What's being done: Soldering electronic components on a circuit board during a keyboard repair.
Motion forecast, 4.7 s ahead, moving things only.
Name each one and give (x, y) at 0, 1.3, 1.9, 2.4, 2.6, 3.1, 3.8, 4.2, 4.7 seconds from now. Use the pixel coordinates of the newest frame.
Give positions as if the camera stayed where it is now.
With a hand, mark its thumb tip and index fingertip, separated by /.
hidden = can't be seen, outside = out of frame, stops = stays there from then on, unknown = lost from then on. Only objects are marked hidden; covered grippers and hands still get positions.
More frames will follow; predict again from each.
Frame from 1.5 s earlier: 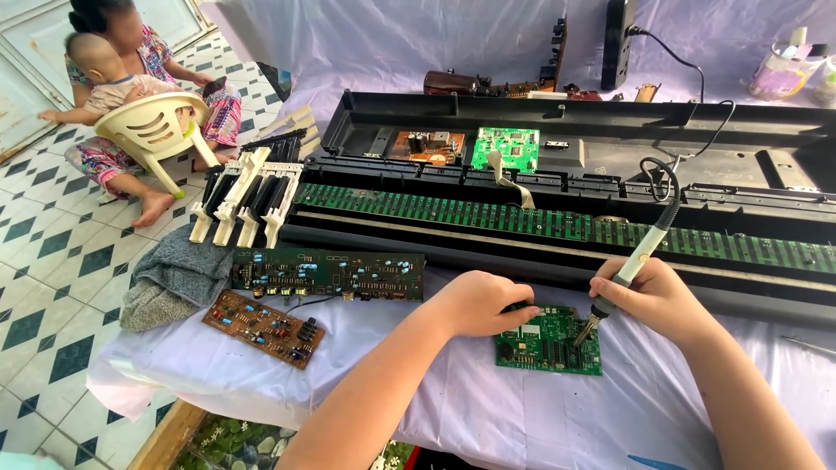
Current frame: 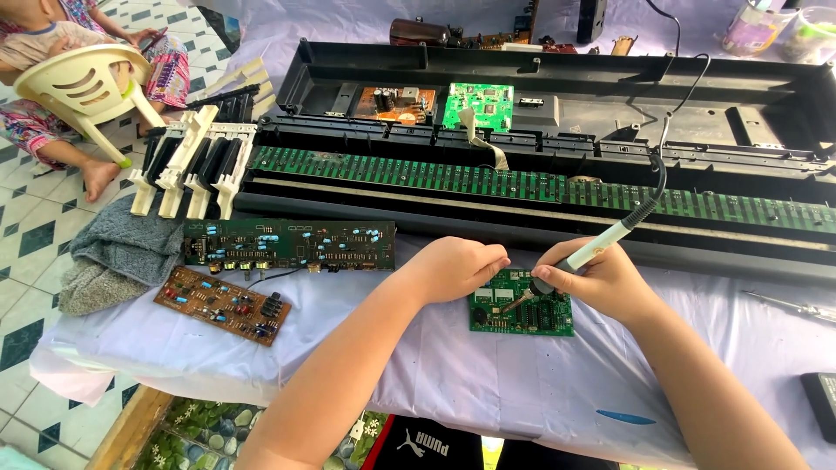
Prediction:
soldering iron with pale green handle: (584, 255) (585, 253) (586, 249) (590, 247) (586, 245) (585, 247) (578, 252) (573, 253) (565, 249)
right hand: (541, 270)/(538, 273) (545, 272)/(541, 281) (546, 267)/(540, 275) (542, 264)/(537, 276) (540, 265)/(537, 277) (542, 266)/(538, 283) (533, 265)/(525, 278) (528, 266)/(521, 282) (522, 269)/(516, 278)

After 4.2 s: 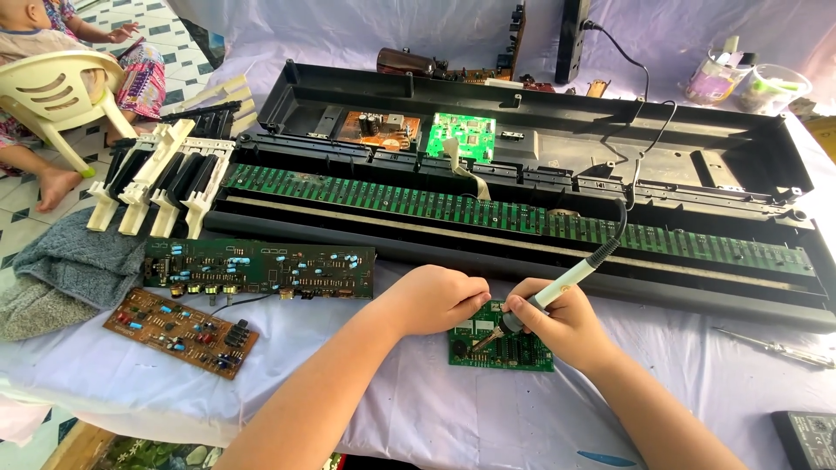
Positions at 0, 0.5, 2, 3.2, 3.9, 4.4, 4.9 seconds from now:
left hand: (481, 297)/(488, 295) (481, 296)/(481, 301) (480, 296)/(479, 302) (479, 296)/(472, 305) stops

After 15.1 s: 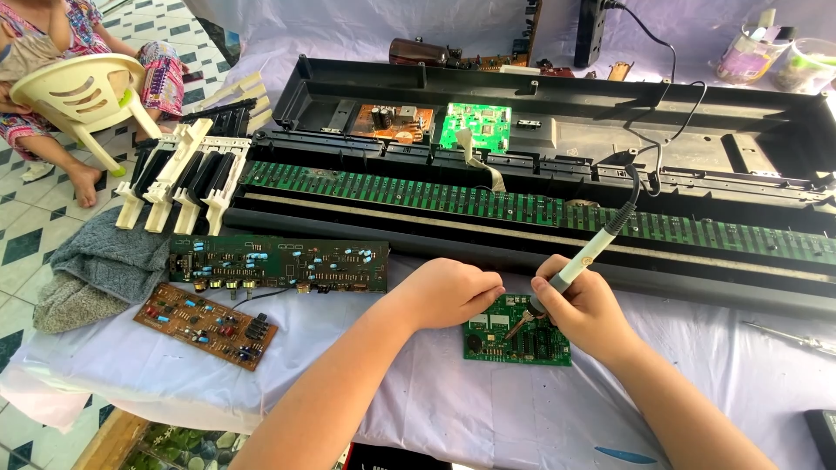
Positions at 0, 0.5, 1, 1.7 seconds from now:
soldering iron with pale green handle: (579, 262) (567, 274) (572, 274) (576, 272)
right hand: (542, 281)/(536, 295) (527, 294)/(525, 303) (534, 293)/(526, 300) (537, 294)/(534, 300)

